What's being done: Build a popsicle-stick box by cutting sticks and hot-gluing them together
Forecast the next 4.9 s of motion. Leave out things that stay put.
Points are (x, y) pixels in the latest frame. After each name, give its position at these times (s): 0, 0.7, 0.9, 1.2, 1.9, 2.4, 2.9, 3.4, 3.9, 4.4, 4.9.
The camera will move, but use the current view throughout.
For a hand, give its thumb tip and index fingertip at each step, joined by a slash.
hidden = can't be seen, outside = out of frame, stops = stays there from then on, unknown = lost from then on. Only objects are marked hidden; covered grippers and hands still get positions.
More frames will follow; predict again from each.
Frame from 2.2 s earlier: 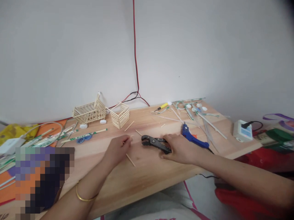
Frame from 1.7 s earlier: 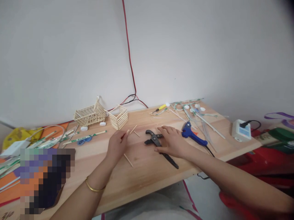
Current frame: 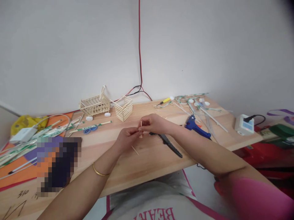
black cutting pliers: (166, 141) (166, 141) (166, 141) (166, 141) (166, 141) (166, 141) (161, 131) (155, 135) (153, 136) (151, 135) (155, 140)
medium wooden stick: (142, 127) (145, 133) (144, 134) (145, 135) (144, 131) (139, 129) (140, 128) (143, 125) (144, 126) (144, 126) (142, 134)
left hand: (142, 133)/(143, 137) (144, 138)/(147, 139) (143, 139)/(147, 139) (143, 139)/(146, 141) (146, 137)/(147, 138) (144, 133)/(144, 133) (141, 132)/(142, 134) (141, 132)/(145, 131) (140, 134)/(145, 134) (139, 133)/(143, 137) (139, 138)/(141, 140)
right hand: (140, 130)/(141, 131) (143, 137)/(142, 137) (143, 137)/(142, 138) (144, 138)/(143, 139) (143, 134)/(144, 133) (164, 147)/(160, 124) (171, 138)/(166, 125) (163, 148)/(157, 134) (162, 147)/(154, 136) (156, 146)/(156, 140) (150, 140)/(161, 152)

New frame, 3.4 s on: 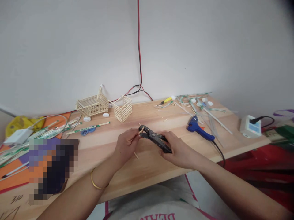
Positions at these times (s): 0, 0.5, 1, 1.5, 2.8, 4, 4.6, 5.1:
black cutting pliers: (155, 139) (153, 139) (151, 138) (155, 144) (156, 146) (159, 128) (162, 126) (157, 126)
short wooden stick pieces: (139, 133) hidden hidden hidden hidden (137, 130) (135, 130) (128, 128)
medium wooden stick: (142, 130) (143, 132) (143, 131) (142, 137) (144, 138) (139, 131) hidden hidden
left hand: (140, 135)/(145, 134) (139, 137)/(145, 137) (139, 136)/(142, 140) (138, 141)/(140, 143) (139, 143)/(142, 142) (140, 131)/(141, 136) (139, 132)/(141, 134) (131, 127)/(130, 129)
right hand: (164, 152)/(157, 137) (162, 151)/(154, 139) (156, 150)/(156, 143) (150, 144)/(161, 156) (150, 147)/(161, 159) (160, 130)/(166, 120) (137, 130)/(136, 130) (157, 135)/(149, 133)

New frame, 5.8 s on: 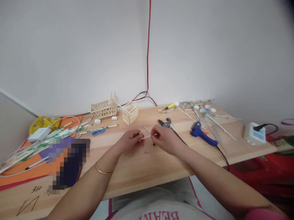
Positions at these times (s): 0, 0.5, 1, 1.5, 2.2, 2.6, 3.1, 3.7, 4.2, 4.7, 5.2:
long wooden stick: (147, 137) (147, 129) (146, 134) (147, 130) (143, 126) (145, 126) (149, 129) (143, 126) (145, 127) (150, 133) (149, 136)
left hand: (145, 136)/(143, 141) (146, 137)/(147, 139) (135, 135)/(135, 138) (147, 139)/(148, 139) (145, 135)/(144, 136) (146, 136)/(145, 138) (147, 139)/(149, 138) (147, 136)/(145, 137) (148, 138)/(147, 139) (149, 141)/(150, 140) (147, 142)/(146, 145)
right hand: (153, 137)/(153, 137) (144, 133)/(144, 132) (145, 138)/(145, 140) (144, 135)/(145, 138) (145, 139)/(145, 134) (145, 142)/(146, 134) (147, 137)/(149, 139) (147, 141)/(147, 136) (148, 144)/(148, 137) (148, 139)/(150, 140) (147, 141)/(149, 143)

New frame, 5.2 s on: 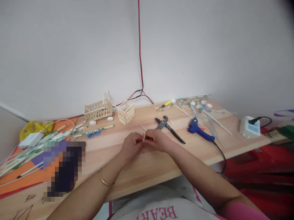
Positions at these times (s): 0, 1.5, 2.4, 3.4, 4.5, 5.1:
black cutting pliers: (167, 126) (165, 126) (168, 132) (151, 140) (157, 145) (157, 146)
long wooden stick: (144, 136) (135, 125) (140, 129) (143, 132) (145, 138) (147, 138)
left hand: (144, 141)/(143, 144) (142, 134)/(141, 134) (143, 136)/(143, 136) (139, 136)/(143, 134) (143, 138)/(143, 142) (144, 139)/(145, 142)
right hand: (144, 141)/(145, 142) (150, 138)/(162, 121) (173, 145)/(169, 135) (158, 151)/(154, 139) (154, 152)/(162, 158) (156, 150)/(167, 160)

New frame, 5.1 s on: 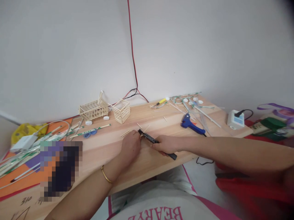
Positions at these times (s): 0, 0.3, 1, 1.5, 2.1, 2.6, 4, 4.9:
black cutting pliers: (153, 141) (153, 141) (152, 137) (149, 133) (149, 133) (150, 135) (157, 119) (157, 119)
long wooden stick: (143, 135) (142, 136) (143, 129) (142, 127) (142, 127) hidden hidden hidden
left hand: (140, 136)/(141, 139) (140, 137)/(141, 140) (140, 136)/(140, 138) (138, 134)/(139, 135) (137, 135)/(139, 136) (136, 135)/(138, 136) (134, 127)/(134, 126) (135, 128)/(136, 129)
right hand: (152, 145)/(162, 154) (154, 147)/(162, 153) (151, 144)/(159, 146) (148, 137)/(158, 142) (149, 139)/(153, 141) (150, 140)/(152, 141) (138, 127)/(140, 128) (137, 133)/(137, 133)

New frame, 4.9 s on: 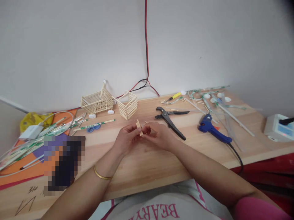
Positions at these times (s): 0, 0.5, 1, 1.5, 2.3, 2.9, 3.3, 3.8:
black cutting pliers: (170, 120) (170, 120) (170, 120) (170, 120) (169, 121) (166, 133) (158, 138) (158, 138)
short wooden stick pieces: (139, 128) (142, 128) (145, 133) stops
left hand: (142, 129)/(143, 129) (145, 132)/(145, 133) (144, 135)/(146, 139) (146, 135)/(148, 137) (148, 135)/(148, 138) (146, 133)/(147, 136) (144, 134)/(148, 132) (144, 134)/(146, 135)
right hand: (143, 135)/(144, 135) (145, 134)/(146, 130) (147, 134)/(146, 134) (147, 134)/(146, 135) (172, 133)/(173, 111) (173, 146)/(168, 132) (165, 150)/(161, 137) (164, 149)/(162, 140)

